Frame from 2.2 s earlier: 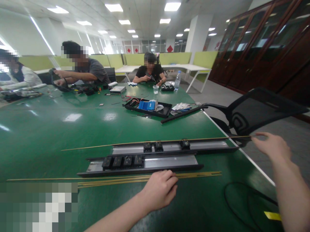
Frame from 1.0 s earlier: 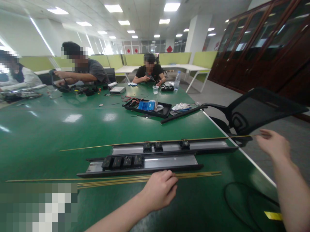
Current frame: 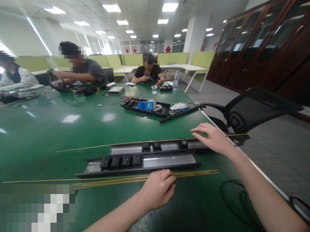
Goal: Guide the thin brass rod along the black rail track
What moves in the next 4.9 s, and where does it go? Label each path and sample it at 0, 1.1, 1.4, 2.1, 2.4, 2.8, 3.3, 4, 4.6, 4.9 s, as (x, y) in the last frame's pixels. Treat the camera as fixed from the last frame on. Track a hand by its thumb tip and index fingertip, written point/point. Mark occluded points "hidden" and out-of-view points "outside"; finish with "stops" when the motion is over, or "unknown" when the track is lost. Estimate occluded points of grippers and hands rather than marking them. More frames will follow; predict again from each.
right hand: (195, 134)/(192, 132) (187, 139)/(184, 140) (188, 139)/(186, 140) (192, 139)/(192, 140) (194, 139)/(196, 139) (198, 138)/(199, 140) (204, 137)/(205, 138) (209, 137)/(211, 138) (214, 136)/(216, 138) (218, 136)/(221, 137)

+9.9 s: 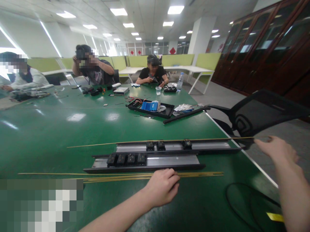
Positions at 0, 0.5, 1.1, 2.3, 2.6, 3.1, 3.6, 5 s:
right hand: (251, 138)/(269, 137) (253, 133)/(270, 131) (240, 131)/(242, 130) (247, 134)/(253, 135) (247, 133)/(252, 135) (239, 129)/(240, 126) (194, 140)/(192, 139) (198, 140)/(199, 141)

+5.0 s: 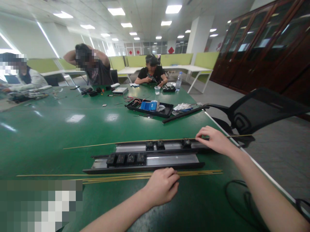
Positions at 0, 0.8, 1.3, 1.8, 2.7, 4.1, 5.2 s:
right hand: (197, 138)/(198, 140) (201, 138)/(202, 139) (208, 137)/(209, 138) (214, 136)/(215, 138) (221, 138)/(222, 138) (231, 137)/(231, 137) (237, 136)/(238, 136)

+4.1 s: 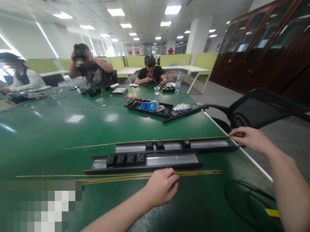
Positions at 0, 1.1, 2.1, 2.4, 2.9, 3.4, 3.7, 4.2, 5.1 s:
right hand: (230, 137)/(231, 137) (236, 136)/(237, 136) (241, 135)/(243, 135) (244, 135)/(246, 135) (247, 135)/(249, 134) (250, 135)/(255, 135) (250, 135)/(255, 136) (251, 135)/(257, 135) (257, 136)/(260, 135)

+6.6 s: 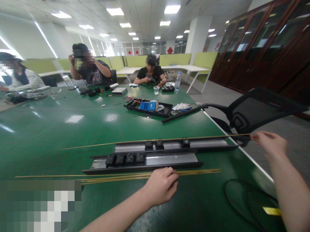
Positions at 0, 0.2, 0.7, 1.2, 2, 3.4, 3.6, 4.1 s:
right hand: (253, 136)/(257, 134) (252, 136)/(257, 134) (251, 129)/(254, 128) (194, 137)/(192, 137) (191, 138)/(190, 140) (200, 137)/(201, 138) (201, 138)/(202, 138) (209, 137)/(209, 137)

